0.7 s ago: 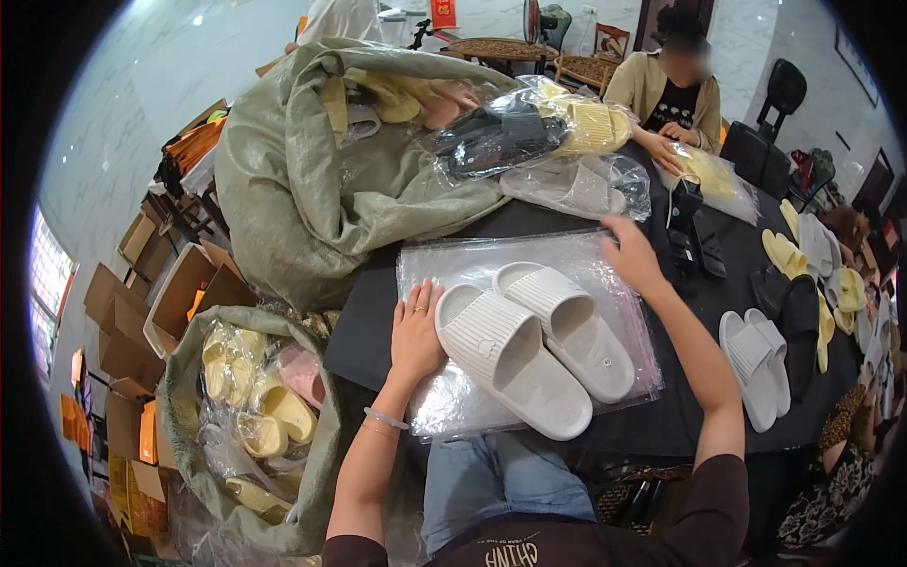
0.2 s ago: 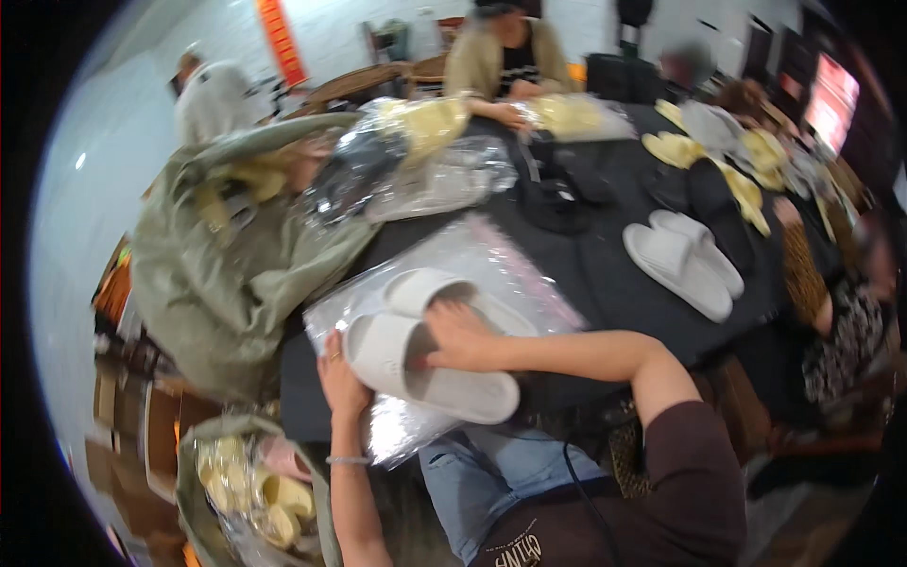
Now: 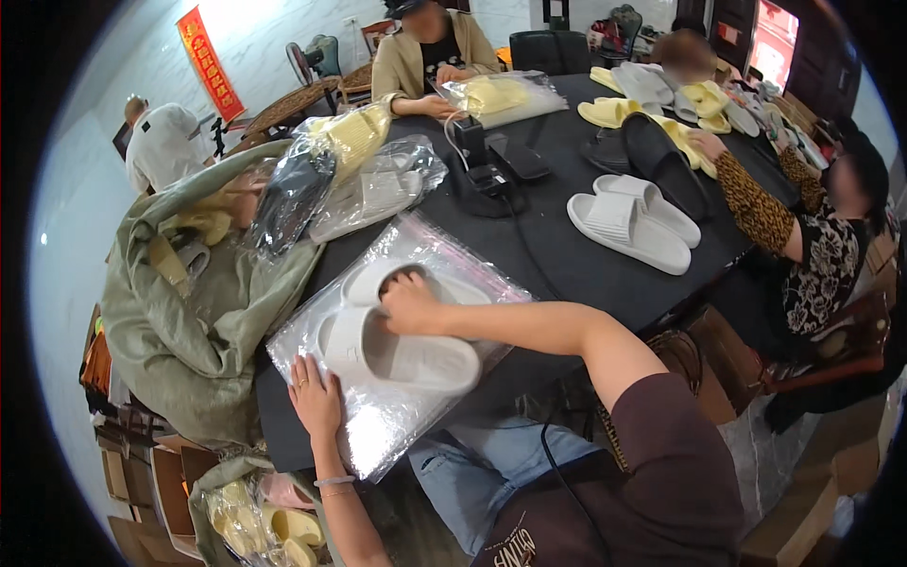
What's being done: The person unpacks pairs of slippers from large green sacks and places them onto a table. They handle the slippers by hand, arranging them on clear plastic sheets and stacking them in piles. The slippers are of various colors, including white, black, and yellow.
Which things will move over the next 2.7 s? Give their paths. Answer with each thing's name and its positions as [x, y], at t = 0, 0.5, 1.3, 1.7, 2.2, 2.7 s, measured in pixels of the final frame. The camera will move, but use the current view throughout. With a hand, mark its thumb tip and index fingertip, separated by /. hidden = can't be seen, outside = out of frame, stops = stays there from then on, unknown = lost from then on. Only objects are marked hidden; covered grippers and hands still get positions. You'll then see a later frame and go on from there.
pair of white slippers: [404, 329] [529, 224] [621, 136] stops
right hand: [389, 325]/[393, 302] [540, 205]/[539, 193] [625, 252]/[617, 221] [639, 215]/[630, 185] [448, 289]/[431, 280] [357, 362]/[348, 357]

